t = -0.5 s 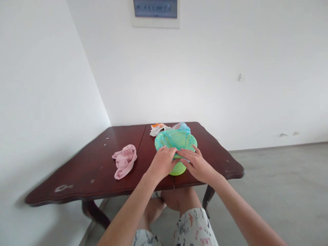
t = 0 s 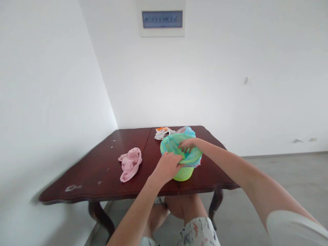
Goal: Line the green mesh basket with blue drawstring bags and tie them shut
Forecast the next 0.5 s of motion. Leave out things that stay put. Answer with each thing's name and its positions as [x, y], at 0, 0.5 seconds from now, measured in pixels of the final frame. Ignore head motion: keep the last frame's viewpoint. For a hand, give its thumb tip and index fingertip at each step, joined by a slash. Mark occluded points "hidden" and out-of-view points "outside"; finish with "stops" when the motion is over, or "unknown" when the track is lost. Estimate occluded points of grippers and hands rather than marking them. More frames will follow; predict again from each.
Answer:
right hand: [173, 148]/[179, 149] [177, 161]/[179, 158]

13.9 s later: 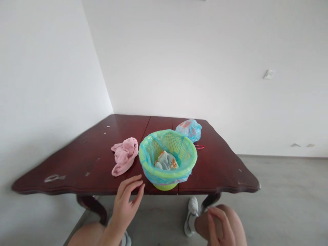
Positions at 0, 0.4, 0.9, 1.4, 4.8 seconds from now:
blue drawstring bag: [168, 157] [168, 151] [167, 149] [168, 148] [180, 159]
left hand: [142, 184]/[142, 181] [152, 175]/[161, 171] [163, 170]/[170, 168] [153, 164]/[151, 164] [153, 141]/[150, 138]

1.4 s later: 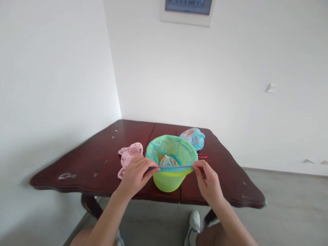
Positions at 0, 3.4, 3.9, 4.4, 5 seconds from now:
blue drawstring bag: [172, 154] [183, 166] [185, 169] [189, 171] [182, 146]
left hand: [159, 168]/[156, 168] [160, 147]/[157, 143] [151, 154]/[144, 154] [161, 146]/[156, 157] [148, 110]/[151, 112]

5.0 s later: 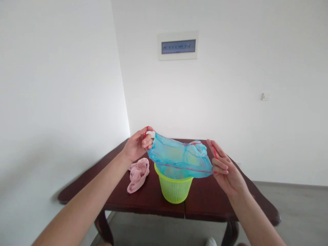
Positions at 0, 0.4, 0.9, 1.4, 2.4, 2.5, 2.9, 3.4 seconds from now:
blue drawstring bag: [179, 157] [179, 159] [180, 163] [179, 166] [174, 178] [175, 174] [171, 171] [177, 178]
left hand: [149, 131]/[152, 132] [154, 144]/[152, 125] [148, 143]/[168, 141] [155, 148]/[159, 137] [191, 155]/[191, 154] [189, 145]/[185, 153] [172, 132]/[178, 142] [185, 156]/[194, 149]
right hand: [217, 155]/[215, 144] [209, 156]/[211, 144] [214, 147]/[207, 148] [213, 148]/[209, 157] [176, 147]/[178, 152] [179, 143]/[178, 141] [179, 157]/[186, 170] [184, 151]/[175, 155]

